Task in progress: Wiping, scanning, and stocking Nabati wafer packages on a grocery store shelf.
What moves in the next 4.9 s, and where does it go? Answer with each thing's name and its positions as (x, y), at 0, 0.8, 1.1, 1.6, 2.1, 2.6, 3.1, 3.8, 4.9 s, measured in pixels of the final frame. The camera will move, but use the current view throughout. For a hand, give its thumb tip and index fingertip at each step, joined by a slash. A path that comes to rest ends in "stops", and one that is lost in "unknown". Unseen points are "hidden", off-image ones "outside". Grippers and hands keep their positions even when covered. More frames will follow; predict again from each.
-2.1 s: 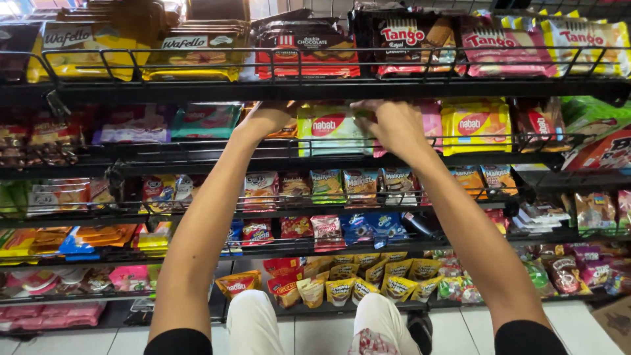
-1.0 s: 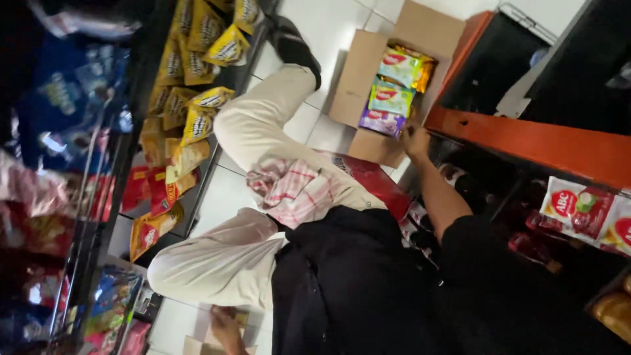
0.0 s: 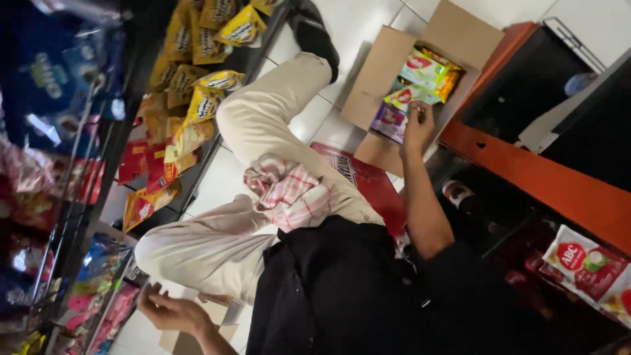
lime green Nabati wafer pack: (406, 97) (148, 240) (162, 265) (151, 228) (179, 230) (145, 238) (153, 253) (172, 222) (149, 242)
red and white checkered cloth: (287, 191) (287, 191) (252, 179) (168, 258) (140, 226) (191, 259) (202, 224) (148, 256) (192, 221)
left hand: (151, 295)/(149, 286) (129, 259)/(138, 208) (147, 281)/(152, 235) (168, 230)/(171, 201) (162, 223)/(172, 192) (140, 233)/(152, 206) (133, 253)/(140, 213) (166, 222)/(171, 196) (134, 242)/(143, 208)
right hand: (412, 105)/(412, 104) (253, 202)/(206, 172) (262, 175)/(233, 162) (202, 247)/(158, 244) (180, 228)/(149, 219) (213, 241)/(181, 247) (230, 210)/(195, 222) (177, 232)/(142, 242) (217, 210)/(189, 222)

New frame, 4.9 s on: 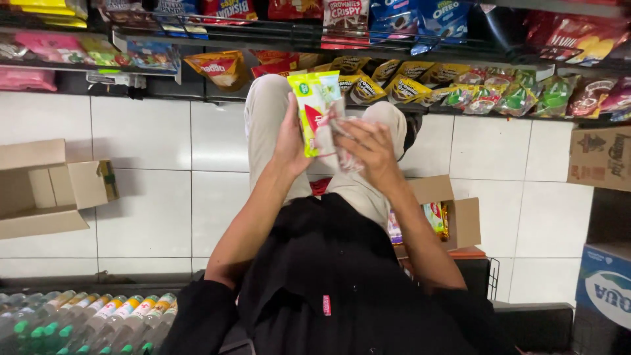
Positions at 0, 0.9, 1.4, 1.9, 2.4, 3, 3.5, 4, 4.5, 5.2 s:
lime green Nabati wafer pack: (317, 110) (316, 111) (329, 97) (341, 119) (326, 108) (327, 153) (330, 103) (323, 99) (338, 102) (333, 93)
red and white checkered cloth: (340, 138) (376, 148) (339, 158) (342, 128) (329, 159) (337, 119) (317, 162) (348, 138) (364, 147) (369, 176)
left hand: (291, 92)/(331, 92) (305, 102)/(318, 101) (319, 108)/(328, 102) (315, 106)/(356, 108) (298, 97)/(344, 96) (324, 122)/(349, 120) (287, 98)/(334, 103) (324, 103)/(336, 93) (341, 100)/(342, 93) (329, 106)/(316, 71)
right hand: (346, 152)/(338, 136) (374, 158)/(373, 135) (343, 176)/(341, 147) (342, 147)/(344, 124) (340, 174)/(330, 153) (344, 139)/(344, 109) (315, 171)/(315, 156) (344, 151)/(352, 130) (371, 148)/(383, 131) (434, 114)/(455, 93)

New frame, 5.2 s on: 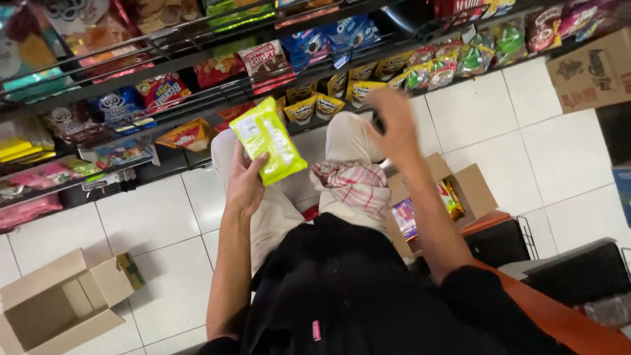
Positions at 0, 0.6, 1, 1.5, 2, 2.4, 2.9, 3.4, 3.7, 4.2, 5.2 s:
lime green Nabati wafer pack: (267, 140) (265, 138) (257, 130) (266, 146) (264, 152) (262, 152) (264, 153) (260, 144) (221, 138) (219, 139) (251, 22)
black handheld barcode scanner: (404, 20) (399, 26) (417, 133) (323, 171) (320, 176) (318, 176) (315, 177) (351, 119) (400, 23) (381, 11) (448, 18)
left hand: (266, 153)/(247, 127) (253, 161)/(237, 122) (239, 156)/(225, 114) (244, 172)/(243, 126) (240, 179)/(242, 135) (238, 181)/(241, 136) (241, 181)/(242, 138) (236, 170)/(228, 129) (187, 155)/(206, 141) (199, 157)/(216, 136) (261, 105)/(258, 58)
right hand: (360, 124)/(368, 100) (398, 52)/(419, 29) (392, 172)/(394, 157) (312, 202)/(314, 188) (309, 207)/(310, 192) (308, 208)/(311, 196) (307, 207)/(309, 195) (338, 150)/(343, 135) (385, 46)/(411, 22) (372, 30)/outside (260, 119)/(276, 36)

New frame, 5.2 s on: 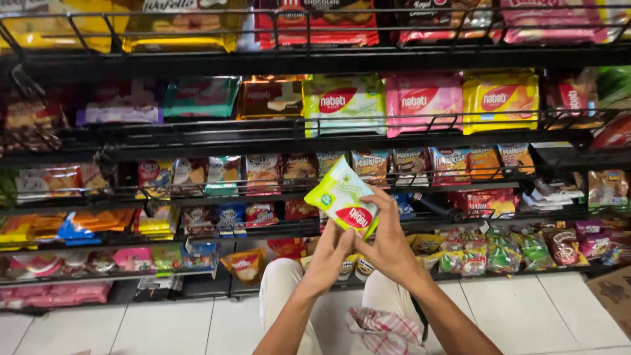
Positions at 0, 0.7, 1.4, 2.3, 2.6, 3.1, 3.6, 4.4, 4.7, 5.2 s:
lime green Nabati wafer pack: (344, 198) (374, 140) (366, 86) (362, 85) (358, 84) (357, 93) (345, 121) hidden hidden hidden
left hand: (349, 231)/(351, 210) (353, 161)/(359, 130) (324, 90)/(328, 62) (316, 68)/(317, 51) (315, 70)/(313, 62) (308, 81)/(306, 76) (254, 210)/(254, 202) (220, 330)/(219, 325) (218, 349)/outside (299, 300)/(302, 291)
right hand: (350, 234)/(369, 196) (407, 165)/(400, 142) (416, 90)/(404, 59) (407, 94)/(390, 66) (400, 87)/(393, 62) (404, 103)/(396, 68) (518, 325)/(509, 320) outside outside outside

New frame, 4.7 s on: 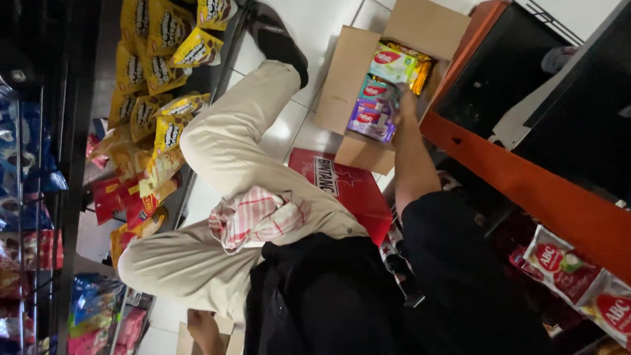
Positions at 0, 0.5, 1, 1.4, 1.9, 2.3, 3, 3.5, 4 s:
lime green Nabati wafer pack: (393, 64) (366, 73) (245, 219) (198, 256) (238, 249) (221, 247) (207, 242) (206, 254) (124, 295)
red and white checkered cloth: (255, 218) (255, 218) (255, 218) (234, 204) outside outside (93, 349) (96, 352) (135, 334)
left hand: (198, 303)/(203, 303) (159, 284)/(151, 274) (191, 227)/(235, 189) (162, 277)/(176, 240) (173, 255)/(170, 222) (153, 269)/(170, 228) (151, 274)/(165, 229) (140, 286)/(151, 237) (97, 336)/(88, 291)
right hand: (401, 83)/(395, 84) (396, 82)/(384, 93) (232, 160)/(242, 178) (266, 196)/(227, 181) (165, 324)/(102, 352) (150, 314)/(110, 330) (152, 308)/(100, 323) (156, 307)/(103, 327) (177, 303)/(143, 319)

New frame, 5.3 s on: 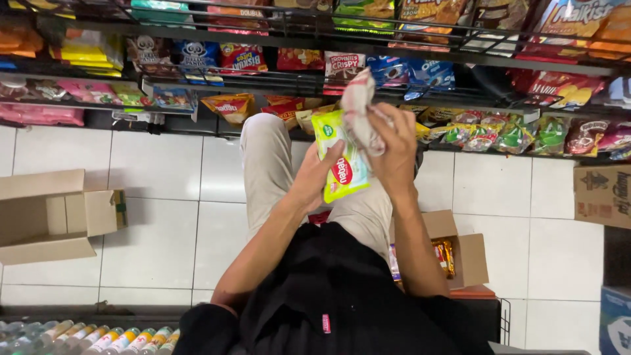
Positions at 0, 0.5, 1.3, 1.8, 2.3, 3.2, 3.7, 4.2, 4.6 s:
lime green Nabati wafer pack: (340, 156) (346, 165) (344, 130) (341, 118) (325, 130) (344, 162) (318, 121) (324, 125) (337, 133)
red and white checkered cloth: (362, 111) (385, 119) (341, 141) (320, 160) (335, 155) (357, 159) (342, 161) (366, 210) (384, 208)
left hand: (327, 137)/(344, 137) (343, 147)/(351, 146) (326, 136)/(353, 125) (311, 124)/(342, 124) (309, 128)/(342, 125) (334, 144)/(348, 139) (324, 128)/(340, 117) (306, 120)/(312, 106) (329, 135)/(325, 112)
right hand: (356, 142)/(361, 119) (368, 154)/(379, 127) (343, 159)/(348, 141) (335, 170)/(334, 152) (344, 174)/(344, 153) (357, 179)/(367, 156) (342, 179)/(351, 153) (372, 219)/(370, 181) (481, 79)/(520, 44)

